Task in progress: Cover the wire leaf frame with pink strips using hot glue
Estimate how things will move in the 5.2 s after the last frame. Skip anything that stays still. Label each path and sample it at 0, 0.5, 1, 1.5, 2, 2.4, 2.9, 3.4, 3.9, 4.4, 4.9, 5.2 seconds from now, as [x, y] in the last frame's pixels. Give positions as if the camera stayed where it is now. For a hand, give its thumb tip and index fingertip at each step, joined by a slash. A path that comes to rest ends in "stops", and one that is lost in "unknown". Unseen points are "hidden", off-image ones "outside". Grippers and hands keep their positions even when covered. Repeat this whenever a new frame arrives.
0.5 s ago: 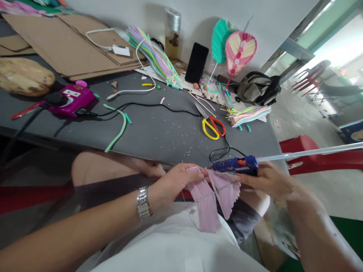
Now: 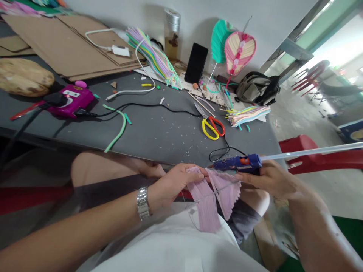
wire leaf frame with pink strips: [213, 196] [214, 196] [215, 196] [214, 196] [213, 195] [213, 196] [210, 199] [208, 179] [211, 180] [215, 183] [217, 187] [218, 188]
blue hot glue gun: [242, 164] [238, 151] [213, 149] [213, 150] [218, 155] [222, 162] [216, 179] [284, 163] [245, 153] [247, 155] stops
left hand: [209, 178]/[211, 179] [212, 178]/[212, 178] [214, 175]/[211, 176] [212, 179]/[210, 178] [211, 176]/[212, 181] [212, 177]/[212, 179] [212, 177]/[205, 180] [202, 164]/[203, 163] [203, 156]/[205, 162] [209, 162]/[205, 169] [206, 168]/[202, 173] [207, 171]/[202, 176]
right hand: [234, 177]/[223, 168] [226, 168]/[227, 166] [211, 172]/[210, 166] [211, 174]/[209, 167] [211, 172]/[211, 168] [213, 172]/[216, 171] [214, 178]/[212, 182] [261, 156]/[265, 158] [227, 159]/[229, 154] [228, 161]/[229, 155] [227, 164]/[230, 157] [228, 165]/[230, 158]

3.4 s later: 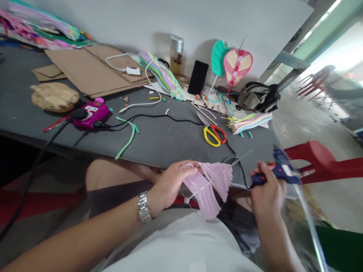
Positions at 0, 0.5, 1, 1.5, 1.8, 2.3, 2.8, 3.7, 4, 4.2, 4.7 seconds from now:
wire leaf frame with pink strips: [208, 185] [212, 186] [215, 189] [218, 193] [219, 194] [223, 196] [224, 196] [222, 196] [222, 197] [223, 197] [221, 194]
blue hot glue gun: [284, 169] [246, 159] [248, 161] [248, 163] [248, 163] [252, 164] [254, 164] [248, 163] stops
left hand: [202, 170]/[204, 170] [203, 163]/[206, 168] [208, 168]/[205, 175] [206, 174]/[203, 179] [208, 177]/[204, 182] [212, 178]/[207, 184] [212, 175]/[208, 182] [205, 179]/[202, 185] [205, 181]/[202, 185] [206, 181]/[202, 185] [211, 173]/[205, 183]
right hand: [260, 162]/[266, 164] [227, 166]/[230, 160] [228, 167]/[230, 162] [227, 170]/[230, 163] [228, 171]/[230, 164] [232, 173]/[234, 167] [234, 173]/[236, 167] [230, 173]/[231, 166] [231, 175]/[232, 166] [231, 174]/[233, 166] [232, 170]/[231, 163]

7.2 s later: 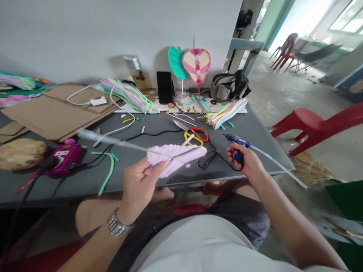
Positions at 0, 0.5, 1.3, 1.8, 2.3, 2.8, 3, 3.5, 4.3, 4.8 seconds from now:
wire leaf frame with pink strips: [175, 158] [187, 171] [194, 167] [190, 165] [189, 165] [191, 164] [192, 164] [196, 165] stops
left hand: [169, 163]/[169, 164] [175, 179]/[188, 174] [186, 166]/[188, 168] [190, 171]/[190, 168] [186, 170]/[188, 172] [184, 168]/[189, 173] [186, 168]/[188, 172] [199, 168]/[198, 171] [203, 170]/[201, 177] [203, 174]/[204, 175]
right hand: [231, 144]/[230, 148] [233, 160]/[233, 154] [213, 168]/[223, 156] [197, 170]/[190, 167] [191, 170]/[191, 170] [194, 174]/[191, 177] [200, 173]/[194, 175] [208, 172]/[203, 178] stops

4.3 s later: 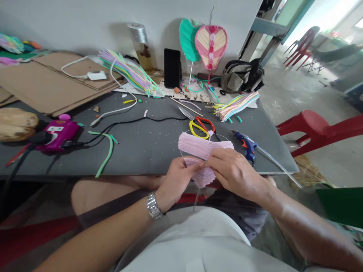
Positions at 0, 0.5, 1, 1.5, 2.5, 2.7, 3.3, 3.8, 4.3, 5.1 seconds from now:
left hand: [212, 164]/[208, 170] [211, 168]/[210, 168] [211, 166]/[211, 168] [206, 164]/[202, 164] [204, 164]/[201, 164] [203, 165]/[200, 165] [199, 160]/[198, 158] [190, 155]/[186, 156] [188, 147]/[186, 145] [187, 148]/[185, 148]
right hand: [213, 165]/[206, 170] [214, 163]/[209, 169] [220, 164]/[211, 170] [226, 160]/[217, 162] [224, 159]/[228, 160] [224, 160]/[225, 161] [221, 158]/[220, 163] [221, 163]/[220, 165] [214, 164]/[213, 167] [212, 165]/[211, 170]

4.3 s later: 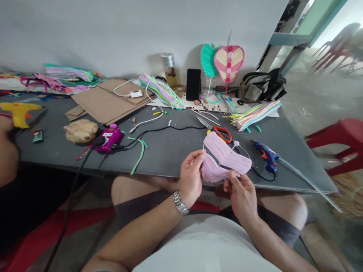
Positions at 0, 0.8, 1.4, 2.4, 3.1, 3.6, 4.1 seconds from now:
wire leaf frame with pink strips: [222, 160] [221, 161] [222, 160] [224, 194] [225, 192] [227, 188] [226, 188]
left hand: [207, 155]/[204, 153] [206, 155]/[203, 155] [209, 154]/[207, 154] [224, 182]/[226, 182] [223, 179]/[224, 182] [221, 179]/[223, 184] [219, 178]/[223, 186]
right hand: [230, 172]/[230, 176] [229, 174]/[228, 178] [228, 174]/[228, 176] [228, 178]/[226, 180] [232, 179]/[230, 182] [234, 180]/[231, 183] [234, 182]/[231, 185]

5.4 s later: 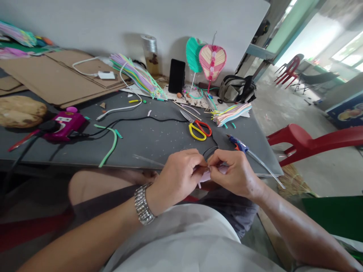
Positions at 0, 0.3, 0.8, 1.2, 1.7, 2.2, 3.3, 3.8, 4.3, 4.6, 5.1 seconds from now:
wire leaf frame with pink strips: [206, 175] [206, 175] [206, 178] [204, 177] [207, 179] [209, 172] [201, 156] [197, 155] [195, 159] stops
left hand: [201, 167]/[205, 173] [202, 167]/[204, 172] [202, 168]/[203, 167] [200, 167]/[201, 169] [203, 168]/[204, 170] [203, 163]/[202, 164] [196, 147]/[194, 147] [194, 150]/[187, 149] [194, 155]/[191, 156] [192, 156]/[191, 158] [194, 156]/[192, 159]
right hand: [214, 169]/[211, 173] [214, 168]/[210, 171] [212, 168]/[208, 170] [211, 169]/[206, 171] [214, 171]/[213, 173] [215, 163]/[212, 163] [222, 160]/[221, 159] [207, 163]/[201, 164] [203, 167]/[198, 171] stops

